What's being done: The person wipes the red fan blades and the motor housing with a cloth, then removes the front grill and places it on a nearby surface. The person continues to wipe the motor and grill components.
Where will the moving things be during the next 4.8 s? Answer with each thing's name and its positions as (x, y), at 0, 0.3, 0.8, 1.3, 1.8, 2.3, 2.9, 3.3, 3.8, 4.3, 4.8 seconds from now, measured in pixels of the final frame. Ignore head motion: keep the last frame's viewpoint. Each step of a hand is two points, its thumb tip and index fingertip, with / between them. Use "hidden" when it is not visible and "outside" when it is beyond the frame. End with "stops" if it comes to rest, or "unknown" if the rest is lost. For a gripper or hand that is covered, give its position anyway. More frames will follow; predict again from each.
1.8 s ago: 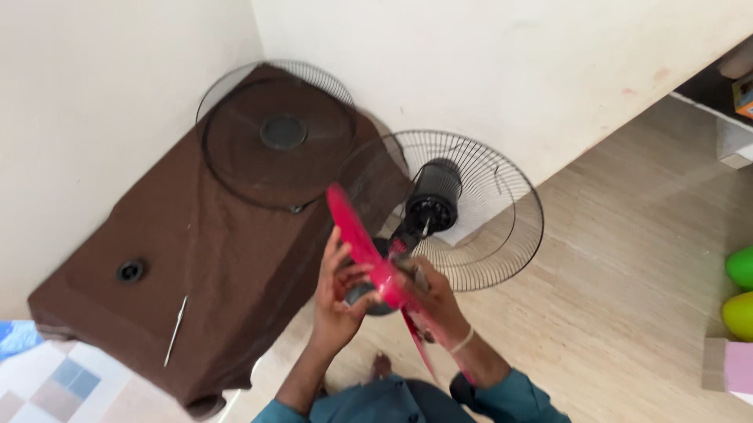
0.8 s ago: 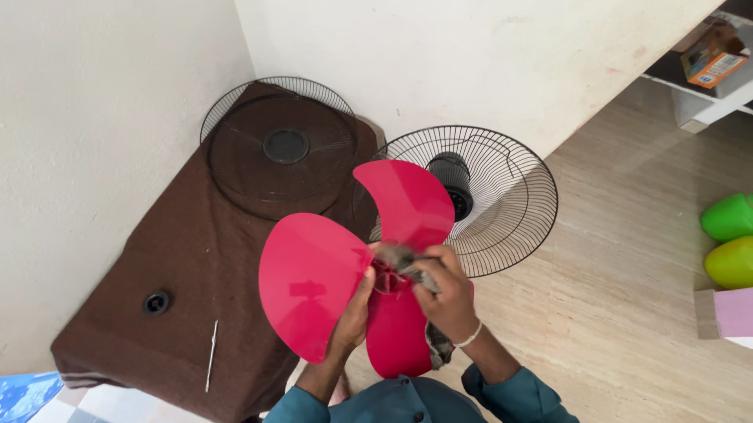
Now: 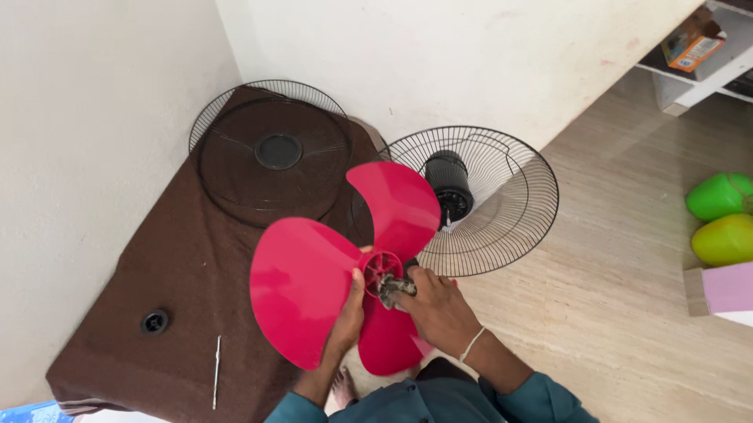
red three-blade fan propeller: (379, 270) (396, 259) (429, 267) (437, 273) (428, 266) (428, 261) (429, 260) (438, 265) (439, 267) (446, 273) (439, 264)
grey striped cloth: (395, 288) (415, 277) (439, 280) (459, 282) (487, 252) (488, 273) (492, 267) (450, 280) (445, 280) (464, 312) (443, 282)
left hand: (356, 265)/(373, 250) (387, 254)/(391, 240) (419, 263)/(419, 250) (428, 266)/(430, 252) (415, 259)/(421, 242) (411, 254)/(421, 238) (409, 254)/(424, 239) (429, 258)/(435, 243) (440, 265)/(433, 248) (444, 269)/(441, 255) (436, 257)/(435, 246)
right hand: (410, 303)/(395, 292) (433, 289)/(417, 278) (454, 286)/(440, 282) (469, 283)/(471, 280) (485, 268)/(480, 257) (491, 261)/(484, 268) (486, 263)/(475, 242) (455, 305)/(438, 284) (465, 310)/(437, 281) (445, 307)/(432, 290) (450, 297)/(434, 277)

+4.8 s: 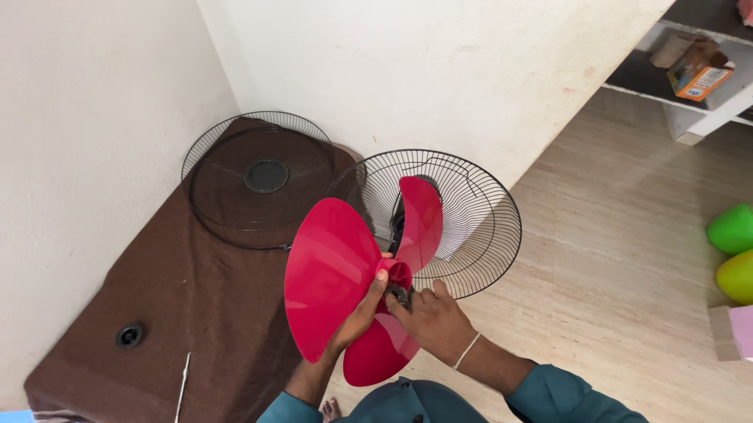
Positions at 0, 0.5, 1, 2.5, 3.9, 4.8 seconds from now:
red three-blade fan propeller: (388, 277) (381, 272) (376, 270) (370, 266) (355, 275) (361, 272)
grey striped cloth: (400, 297) (396, 292) (436, 289) (394, 283) (436, 274) (393, 309)
left hand: (382, 270)/(388, 260) (366, 263)/(382, 254) (354, 257)/(374, 250) (386, 283)/(373, 243) (352, 276)/(347, 257) (359, 278)/(351, 252)
right hand: (407, 313)/(392, 293) (403, 299)/(396, 275) (430, 267)/(419, 261) (393, 310)/(385, 295) (429, 282)/(423, 263) (405, 309)/(393, 284)

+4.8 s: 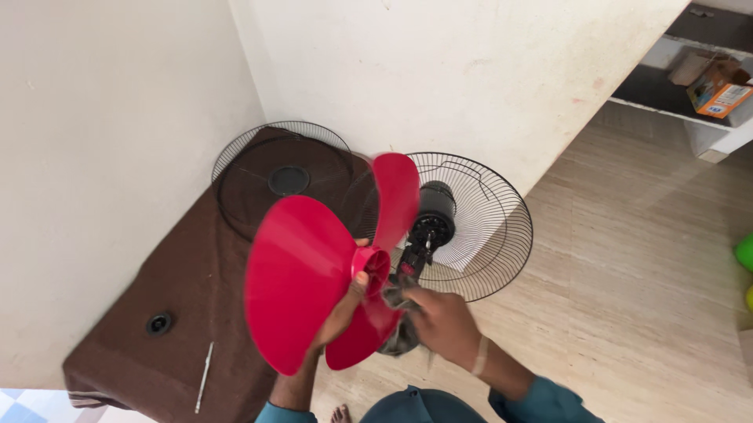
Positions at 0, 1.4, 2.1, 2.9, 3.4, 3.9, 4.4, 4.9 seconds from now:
red three-blade fan propeller: (368, 268) (366, 280) (364, 297) (362, 288) (344, 264) stops
grey striped cloth: (399, 308) (396, 272) (394, 300) (385, 284) (366, 291) (358, 298) (361, 302) (378, 295)
left hand: (366, 273)/(360, 249) (369, 309)/(348, 252) (371, 309)/(332, 230) (359, 288)/(366, 269) (325, 301)/(352, 266) (353, 309)/(332, 247) (356, 287)/(338, 241) (356, 288)/(334, 240)
right hand: (411, 309)/(399, 283) (405, 276)/(391, 259) (384, 319)/(386, 292) (388, 294)/(380, 280) (369, 273)/(365, 258) (362, 273)/(360, 258) (356, 280)/(356, 263) (374, 281)/(363, 264)

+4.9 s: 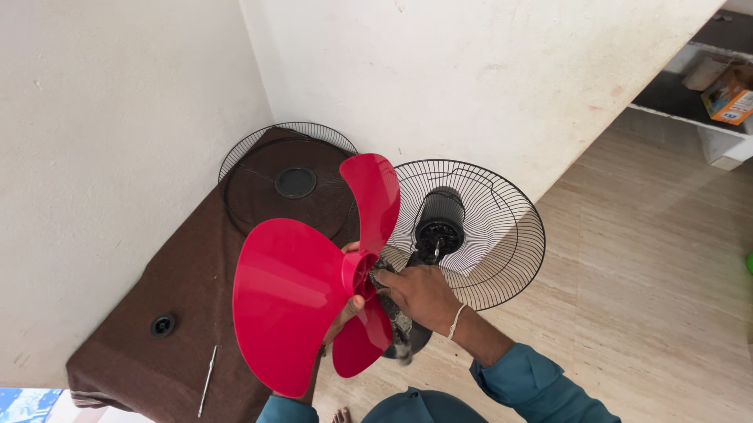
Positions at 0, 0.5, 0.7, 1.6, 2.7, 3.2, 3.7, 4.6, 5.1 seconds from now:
red three-blade fan propeller: (355, 274) (356, 271) (347, 269) (346, 270) (366, 280) (360, 291) (364, 291) (372, 303) (368, 297)
grey striped cloth: (392, 305) (403, 288) (429, 275) (426, 267) (393, 278) (397, 316) (391, 291) (417, 300) (389, 309)
left hand: (371, 299)/(349, 250) (362, 298)/(336, 240) (337, 293)/(357, 243) (318, 290)/(371, 257) (371, 310)/(343, 246) (374, 313)/(346, 257) (383, 319)/(368, 267) (369, 329)/(368, 279) (380, 328)/(361, 273)
right hand: (388, 290)/(377, 273) (395, 293)/(396, 279) (436, 264)/(436, 254) (435, 247)/(426, 241) (396, 300)/(387, 272) (383, 320)/(374, 280) (402, 309)/(387, 282) (414, 305)/(410, 296) (396, 338)/(385, 319)

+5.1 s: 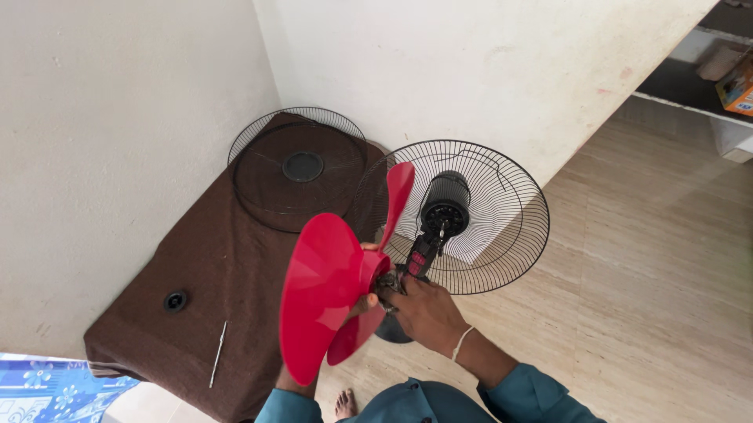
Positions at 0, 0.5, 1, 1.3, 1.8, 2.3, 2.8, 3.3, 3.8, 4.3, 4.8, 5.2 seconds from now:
red three-blade fan propeller: (369, 271) (336, 293) (301, 312) (285, 313) (262, 209) (284, 168) (295, 155) stops
grey striped cloth: (389, 286) (431, 287) (376, 282) (347, 280) (304, 276) (298, 233) (300, 213) (304, 280) (400, 294) (441, 291) (464, 229) (433, 208)
left hand: (381, 301)/(363, 248) (334, 314)/(335, 266) (298, 335)/(297, 295) (277, 345)/(252, 301) (255, 362)/(226, 353) (273, 355)/(264, 343) (263, 347)/(255, 337) (311, 311)/(309, 303) (404, 310)/(406, 293) (440, 305)/(432, 294) (374, 223)/(351, 194) (359, 197)/(357, 172)
right hand: (396, 313)/(386, 294) (419, 291)/(416, 295) (357, 316)/(361, 298) (342, 313)/(344, 296) (309, 227)/(312, 218) (301, 183)/(311, 171) (298, 174)/(317, 174) (318, 276)/(318, 270) (402, 304)/(399, 284) (435, 308)/(436, 278) (469, 242)/(471, 223) (441, 221)/(436, 209)

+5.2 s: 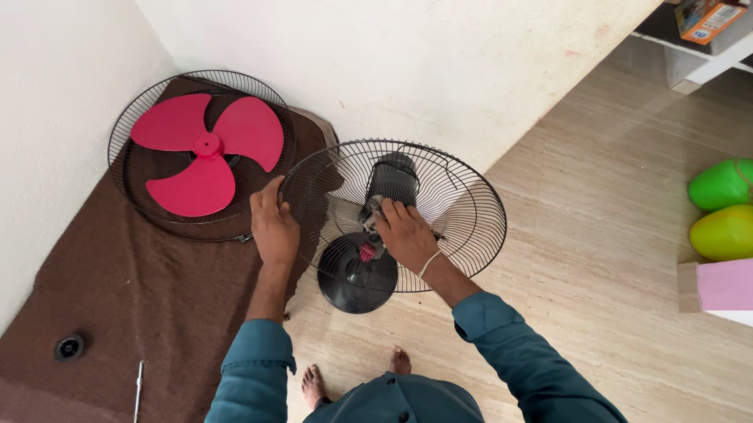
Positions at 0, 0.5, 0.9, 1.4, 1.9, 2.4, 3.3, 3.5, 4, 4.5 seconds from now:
grey striped cloth: (375, 214) (396, 224) (371, 214) (377, 257) (430, 249) (425, 218) (393, 221) (402, 250) (379, 274) (531, 175)
left hand: (285, 209)/(278, 180) (276, 206)/(278, 184) (273, 209)/(277, 185) (274, 214)/(274, 185) (288, 222)/(277, 190) (275, 216)/(251, 189) (277, 201)/(278, 185) (279, 202)/(278, 185) (283, 212)/(265, 183) (381, 241)/(357, 216)
right hand: (385, 228)/(378, 214) (401, 237)/(399, 217) (379, 224)/(372, 212) (375, 264)/(385, 254) (425, 247)/(432, 241) (419, 220)/(433, 210) (406, 226)/(410, 216) (396, 253)/(404, 247) (382, 284)/(381, 271) (531, 161)/(542, 144)

